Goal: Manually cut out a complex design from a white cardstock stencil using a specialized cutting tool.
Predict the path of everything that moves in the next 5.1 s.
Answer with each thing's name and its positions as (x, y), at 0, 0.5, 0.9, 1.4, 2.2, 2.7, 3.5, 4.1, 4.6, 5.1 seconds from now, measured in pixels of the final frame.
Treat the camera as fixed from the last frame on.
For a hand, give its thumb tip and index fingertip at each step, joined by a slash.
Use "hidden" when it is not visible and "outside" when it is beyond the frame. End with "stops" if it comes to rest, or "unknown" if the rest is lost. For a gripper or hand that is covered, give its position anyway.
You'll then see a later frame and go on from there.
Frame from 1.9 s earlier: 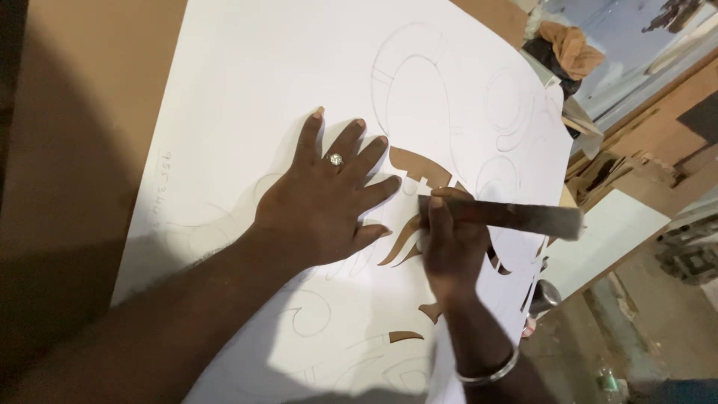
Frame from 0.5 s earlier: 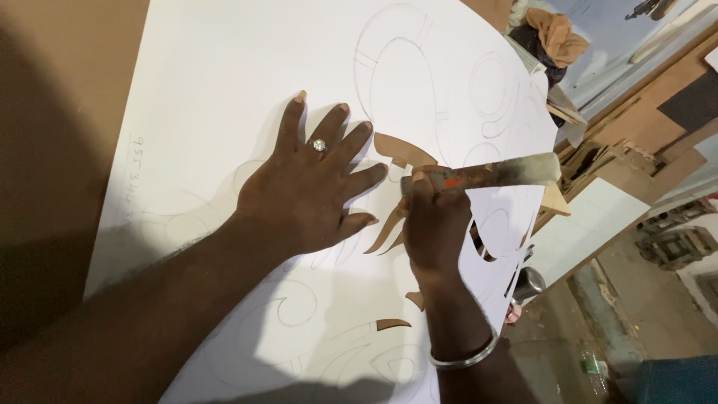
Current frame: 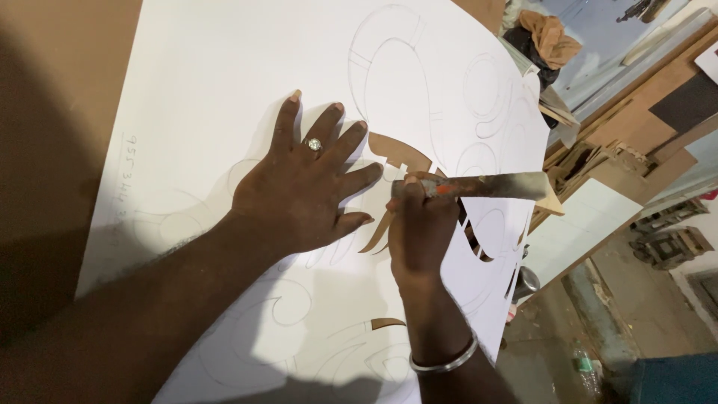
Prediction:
flat metal cutting knife with red mark: (471, 186) (467, 207) (474, 232) (446, 220) (450, 41) (417, 35) (408, 25) (411, 25) (406, 42) (440, 137)
white cardstock stencil sheet: (357, 202) (357, 202) (354, 196) (336, 195) (312, 193) stops
left hand: (363, 220)/(372, 164) (322, 202)/(317, 156) (146, 215)/(63, 154) unknown
right hand: (412, 182)/(397, 183) (415, 194)/(403, 194) (416, 205)/(411, 200) (387, 220)/(381, 206) (380, 83)/(380, 115) (357, 83)/(376, 109) (359, 91)/(371, 101) (364, 93)/(370, 94) (364, 103)/(365, 96) (370, 126)/(369, 118)

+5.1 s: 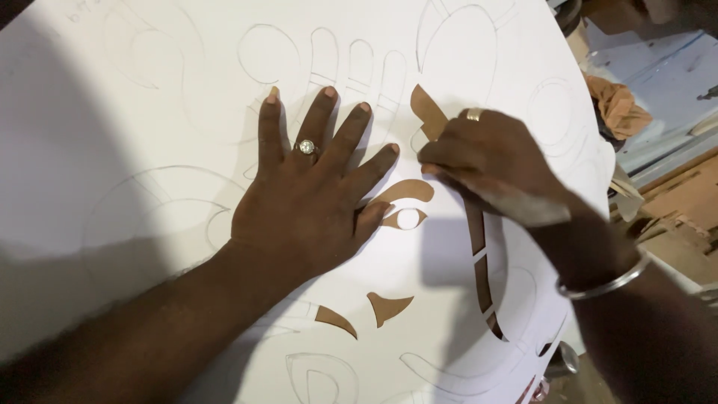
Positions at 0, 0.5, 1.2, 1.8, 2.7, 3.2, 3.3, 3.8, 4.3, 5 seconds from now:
flat metal cutting knife with red mark: (494, 193) (519, 175) (537, 196) (514, 168) (506, 148) (506, 144) (504, 143) (501, 139) (498, 126) (494, 124)
left hand: (388, 207)/(388, 147) (384, 207)/(385, 148) (395, 225)/(393, 152) (391, 218)/(387, 152) (387, 216)/(383, 151) (388, 215)/(386, 148) (388, 215)/(385, 149) (389, 214)/(388, 149) stops
right hand: (423, 170)/(423, 162) (442, 149)/(440, 140) (463, 178)/(456, 173) (442, 164)/(424, 174) (434, 155)/(424, 156) (433, 156)/(421, 158) (432, 156)/(419, 160) (430, 155)/(418, 171) (430, 156)/(420, 163) (433, 164)/(428, 170)

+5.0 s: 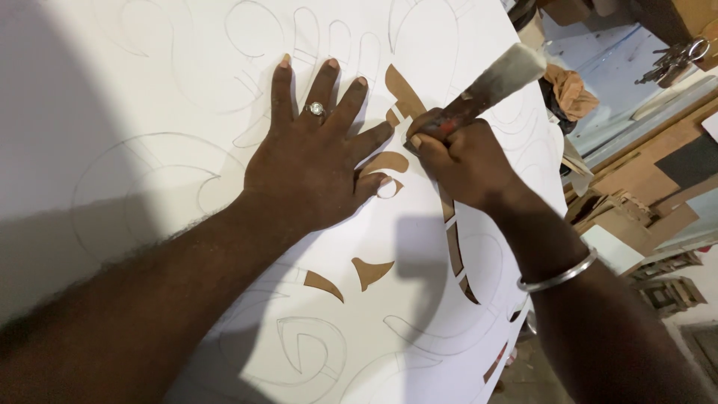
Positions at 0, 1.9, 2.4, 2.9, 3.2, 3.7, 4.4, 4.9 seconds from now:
flat metal cutting knife with red mark: (473, 101) hidden hidden hidden (514, 158) (452, 143) (442, 136) (435, 106)
white cardstock stencil sheet: (337, 195) (419, 174) (432, 112) (394, 137) (365, 166) stops
left hand: (385, 181)/(385, 122) (374, 170)/(387, 115) (377, 176)/(371, 111) (353, 231)/(353, 192) (358, 225)/(357, 160) (361, 224)/(360, 159) stops

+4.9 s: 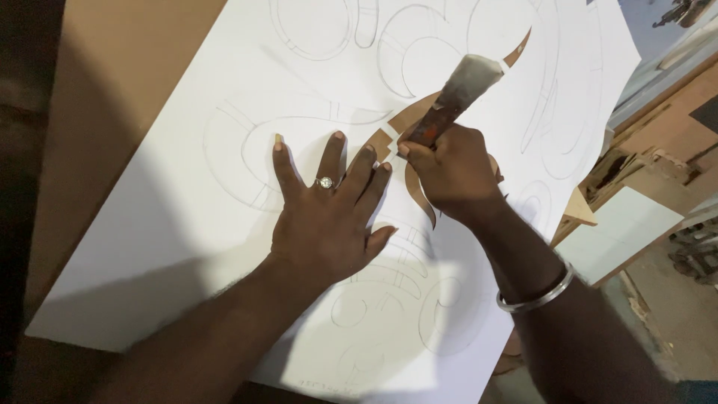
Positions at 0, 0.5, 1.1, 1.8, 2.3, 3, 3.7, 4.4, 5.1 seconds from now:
flat metal cutting knife with red mark: (447, 108) (452, 107) (456, 112) (464, 119) (466, 127) (467, 130) (469, 157) (484, 200) (493, 195)
left hand: (388, 232)/(383, 166) (387, 233)/(381, 167) (385, 233)/(378, 167) (386, 233)/(378, 167) (385, 233)/(377, 167) (384, 232)/(376, 167) (387, 231)/(386, 174) (381, 236)/(384, 199) (249, 102)/(217, 38)
right hand: (404, 146)/(408, 148) (404, 149)/(408, 156) (404, 151)/(407, 162) (408, 152)/(403, 160) (407, 156)/(399, 169) (409, 157)/(401, 172) (408, 165)/(405, 173) (427, 184)/(423, 176) (441, 176)/(438, 171)

